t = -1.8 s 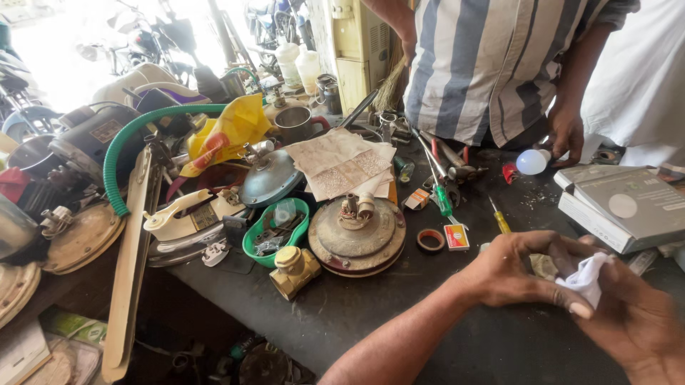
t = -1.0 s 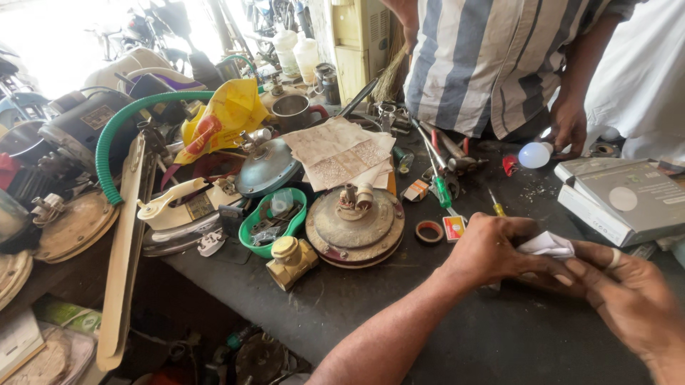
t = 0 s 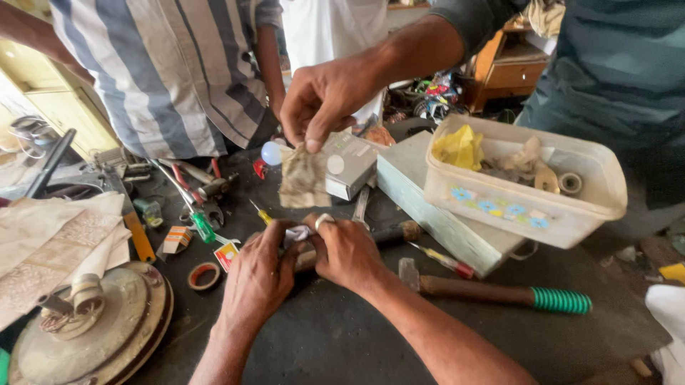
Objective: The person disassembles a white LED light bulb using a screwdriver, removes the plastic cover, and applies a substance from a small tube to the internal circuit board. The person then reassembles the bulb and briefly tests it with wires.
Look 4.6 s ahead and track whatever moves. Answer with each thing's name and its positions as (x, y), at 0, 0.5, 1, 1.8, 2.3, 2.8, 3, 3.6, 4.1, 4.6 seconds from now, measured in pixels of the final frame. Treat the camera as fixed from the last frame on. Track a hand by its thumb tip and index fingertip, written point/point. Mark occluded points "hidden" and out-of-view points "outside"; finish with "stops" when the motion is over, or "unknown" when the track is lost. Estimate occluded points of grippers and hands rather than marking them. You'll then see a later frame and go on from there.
crumpled white paper: (299, 232) (297, 226) (305, 231) (321, 218) (206, 260) hidden hidden hidden hidden hidden
small thin metal piece: hidden hidden hidden hidden hidden (384, 173) (349, 187) hidden hidden hidden
left hand: (297, 246)/(290, 230) (283, 230)/(282, 222) (301, 247)/(301, 241) (317, 242)/(312, 245) (308, 238)/(295, 208) (128, 375)/(101, 364) outside outside outside outside
right hand: (319, 242)/(314, 232) (302, 262)/(302, 212) (295, 263)/(300, 227) (327, 221)/(321, 221) (360, 222)/(369, 221) (388, 161)/(370, 182) (348, 173)/(339, 180) outside outside outside

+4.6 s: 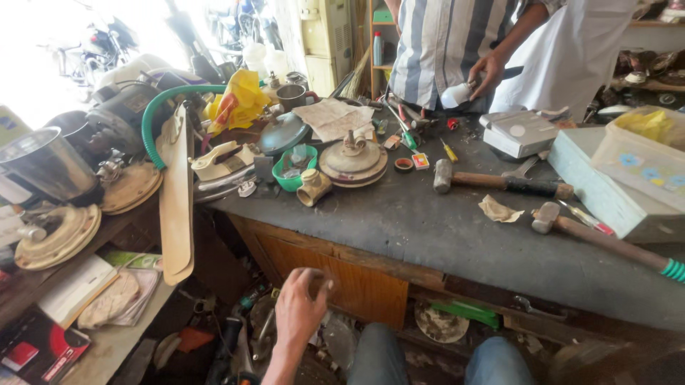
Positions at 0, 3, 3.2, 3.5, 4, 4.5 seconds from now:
right hand: (559, 369)/(568, 364) (518, 234)/(544, 214) (510, 228)/(538, 203) (515, 231)/(546, 199) (533, 239)/(554, 214) (531, 232)/(547, 213)

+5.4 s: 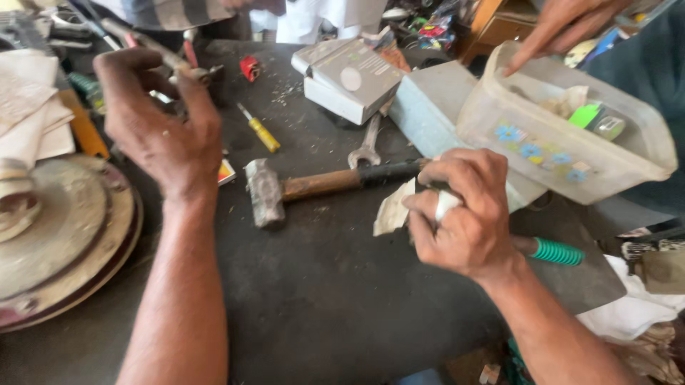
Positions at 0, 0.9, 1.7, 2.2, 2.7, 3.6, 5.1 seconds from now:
brown paper scrap: (395, 207) (428, 168) stops
small thin metal piece: (158, 50) (189, 36) hidden hidden hidden hidden hidden
left hand: (169, 75)/(157, 67) (183, 49)/(161, 42) (315, 133)/(316, 85) (318, 146)/(324, 114) (320, 148)/(322, 120) (316, 153)/(313, 133) (214, 80)/(205, 76)
right hand: (416, 206)/(413, 203) (387, 34)/outside (320, 181)/(315, 113) (328, 169)/(317, 143) (328, 168)/(317, 146) (321, 169)/(308, 147) (344, 118)/(359, 64)

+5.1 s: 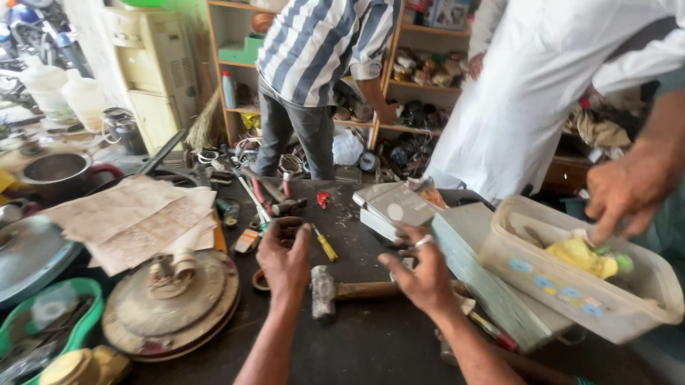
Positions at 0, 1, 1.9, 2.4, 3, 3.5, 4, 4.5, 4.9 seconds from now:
white LED light bulb: hidden (302, 142) (341, 260) (363, 276) (390, 294) (386, 281) (393, 273) (387, 275) (382, 271)
left hand: (303, 225)/(297, 222) (292, 221)/(291, 221) (365, 271)/(349, 246) (387, 296)/(369, 264) (400, 301)/(390, 275) (369, 251)/(372, 255) (394, 270)/(382, 250) (370, 244)/(384, 246) (360, 247)/(376, 247)
right hand: (382, 255)/(394, 221) (378, 144)/(382, 144) unknown

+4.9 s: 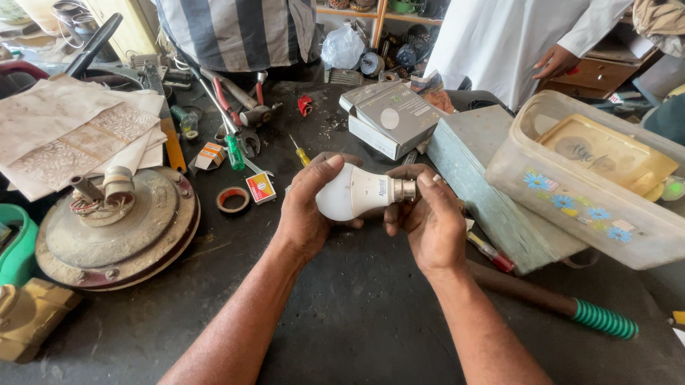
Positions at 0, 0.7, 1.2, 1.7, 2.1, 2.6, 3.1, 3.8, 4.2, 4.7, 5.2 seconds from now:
white LED light bulb: (359, 192) (350, 196) (361, 213) (358, 212) (356, 210) (349, 210) (340, 195) (352, 198) (358, 199) (365, 198) (363, 189)
left hand: (332, 162)/(357, 162) (363, 188)/(358, 163) (380, 213)/(378, 197) (376, 201)/(374, 194) (372, 195)/(371, 187) (339, 170)/(346, 171) (312, 157)/(333, 163) (331, 159)/(370, 180) (330, 157)/(375, 188) (331, 157)/(379, 198) (315, 153)/(381, 191)
right hand: (427, 176)/(396, 179) (377, 218)/(384, 190) (347, 248)/(347, 225) (347, 241)/(354, 219) (347, 238)/(356, 220) (333, 238)/(348, 193) (376, 197)/(371, 181) (413, 169)/(399, 189) (422, 163)/(405, 195) (435, 157)/(414, 200) (410, 159)/(408, 180)

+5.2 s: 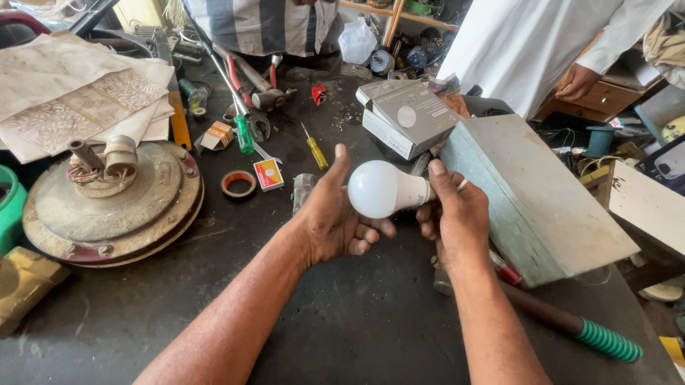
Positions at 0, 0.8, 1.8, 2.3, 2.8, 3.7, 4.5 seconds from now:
white LED light bulb: (386, 189) (372, 162) (401, 215) (403, 222) (410, 213) (395, 214) (403, 209)
left hand: (339, 148)/(399, 194) (375, 173)/(392, 180) (379, 237)/(377, 206) (395, 245)/(388, 222) (385, 229)/(379, 206) (388, 232)/(376, 217) (393, 224)/(385, 192)
right hand: (436, 164)/(428, 186) (420, 171)/(392, 200) (377, 204)/(393, 191) (382, 210)/(392, 196) (383, 195)/(392, 189) (393, 203)/(399, 195) (392, 190)/(396, 182)

